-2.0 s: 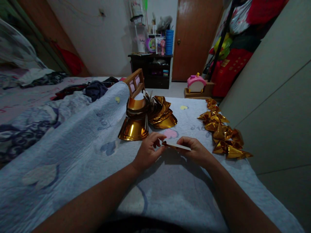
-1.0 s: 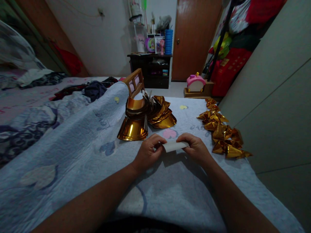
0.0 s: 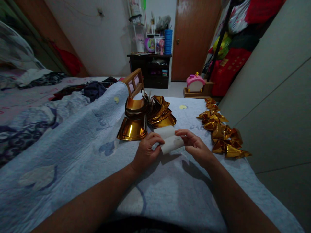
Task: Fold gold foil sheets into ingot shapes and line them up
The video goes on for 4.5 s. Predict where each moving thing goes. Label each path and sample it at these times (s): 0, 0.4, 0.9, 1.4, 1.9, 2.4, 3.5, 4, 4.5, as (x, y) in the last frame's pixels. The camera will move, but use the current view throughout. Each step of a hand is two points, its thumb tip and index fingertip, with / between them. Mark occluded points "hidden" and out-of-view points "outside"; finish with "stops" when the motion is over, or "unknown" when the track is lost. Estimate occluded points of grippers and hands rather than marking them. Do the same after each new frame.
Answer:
gold foil sheet with white back: (169, 140) (171, 138) (177, 143) (169, 164) (170, 153) (174, 150) (171, 158) (172, 160) (171, 157)
left hand: (160, 145)/(164, 144) (165, 147)/(170, 145) (166, 149)/(169, 144) (170, 153)/(170, 151) (167, 146)/(161, 145) (167, 148)/(166, 145) (165, 151)/(168, 153) (167, 155)/(170, 156) (169, 156)/(171, 157)
right hand: (185, 150)/(177, 136) (181, 138)/(180, 135) (181, 140)/(183, 139) (174, 158)/(172, 156) (174, 148)/(174, 140) (176, 144)/(180, 135) (178, 152)/(175, 153) (181, 170)/(177, 157) (182, 162)/(176, 159)

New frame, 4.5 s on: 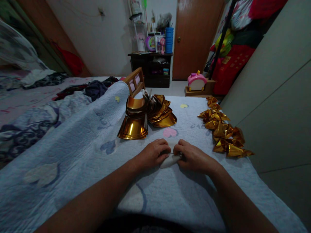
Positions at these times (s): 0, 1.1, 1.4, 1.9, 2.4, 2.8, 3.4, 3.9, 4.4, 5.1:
gold foil sheet with white back: (171, 156) (171, 153) (171, 152) (171, 151) (171, 150) (171, 150) (170, 143) (171, 141) (170, 139) (168, 143)
left hand: (169, 155)/(171, 156) (169, 162)/(169, 158) (167, 152)/(169, 156) (167, 153)/(167, 154) (164, 152)/(162, 151) (167, 153)/(162, 150) (169, 149)/(168, 143) (170, 145)/(172, 144) (169, 142)/(169, 141) (169, 149)/(171, 139)
right hand: (182, 161)/(176, 158) (176, 164)/(176, 161) (176, 155)/(174, 160) (175, 151)/(176, 153) (179, 152)/(179, 151) (178, 152)/(179, 146) (174, 147)/(171, 145) (174, 145)/(171, 141) (174, 145)/(176, 141) (176, 149)/(175, 148)

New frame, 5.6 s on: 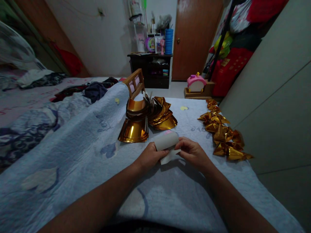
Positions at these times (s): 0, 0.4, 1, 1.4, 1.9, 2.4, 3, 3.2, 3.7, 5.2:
left hand: (172, 153)/(173, 143) (170, 151)/(172, 146) (169, 146)/(171, 142) (171, 148)/(170, 149) (172, 149)/(173, 148) (173, 151)/(174, 152) (173, 152)/(175, 152) (173, 153)/(176, 152) (173, 154)/(176, 152) (171, 147)/(171, 145)
right hand: (177, 153)/(176, 152) (176, 151)/(177, 151) (171, 159)/(169, 156) (173, 151)/(176, 153) (172, 150)/(178, 138) (174, 148)/(174, 150) (175, 147)/(174, 151) (175, 147)/(174, 151) (175, 147)/(175, 151) (177, 142)/(176, 147)

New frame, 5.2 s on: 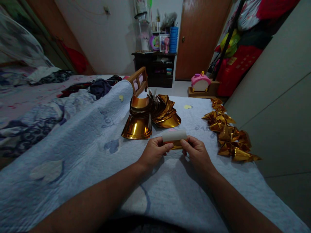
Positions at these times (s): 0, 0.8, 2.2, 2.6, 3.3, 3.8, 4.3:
gold foil sheet with white back: (174, 140) (175, 141) (176, 144) (175, 146) (174, 149) (172, 149) (175, 149)
left hand: (174, 145)/(174, 143) (175, 146)/(175, 143) (175, 148)/(175, 146) (171, 147)/(171, 145) (171, 150)/(171, 151) (168, 152)/(169, 149) (166, 151)/(169, 149)
right hand: (180, 140)/(179, 145) (175, 146)/(174, 147) (180, 146)/(182, 151) (180, 147)/(182, 153) (179, 148)/(176, 151) (169, 151)/(175, 149) (181, 153)/(183, 142)

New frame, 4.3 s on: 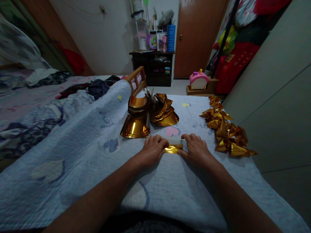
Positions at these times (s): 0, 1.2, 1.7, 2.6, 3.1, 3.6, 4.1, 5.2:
gold foil sheet with white back: (173, 147) (173, 142) (175, 138) (175, 136) (173, 142) (172, 145) (170, 147) (172, 145)
left hand: (165, 149)/(168, 147) (168, 151)/(166, 130) (170, 143)/(165, 135) (171, 140)/(171, 139) (170, 141)/(171, 134) (169, 144)/(172, 137) (166, 147)/(170, 144) (170, 148)/(169, 152)
right hand: (179, 150)/(181, 139) (180, 146)/(177, 133) (176, 145)/(176, 136) (176, 141)/(176, 135) (180, 148)/(174, 138) (175, 147)/(173, 149) (174, 152)/(171, 154) (178, 148)/(177, 154)

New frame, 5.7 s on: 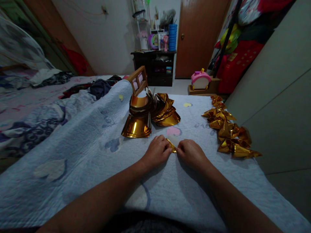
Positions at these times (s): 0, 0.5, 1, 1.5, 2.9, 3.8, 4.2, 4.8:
gold foil sheet with white back: (173, 145) (174, 145) (174, 145) (174, 144) (175, 141) (177, 151) (174, 137) (178, 139)
left hand: (170, 149)/(170, 152) (170, 148)/(169, 151) (170, 149)/(169, 150) (171, 149)/(169, 149) (171, 150)/(175, 131) (177, 148)/(178, 143) (176, 146)/(175, 139) (166, 144)/(171, 136)
right hand: (178, 147)/(179, 153) (179, 147)/(179, 152) (178, 147)/(180, 147) (174, 147)/(178, 143) (176, 149)/(175, 131) (177, 140)/(178, 140) (175, 144)/(176, 137) (179, 145)/(182, 138)

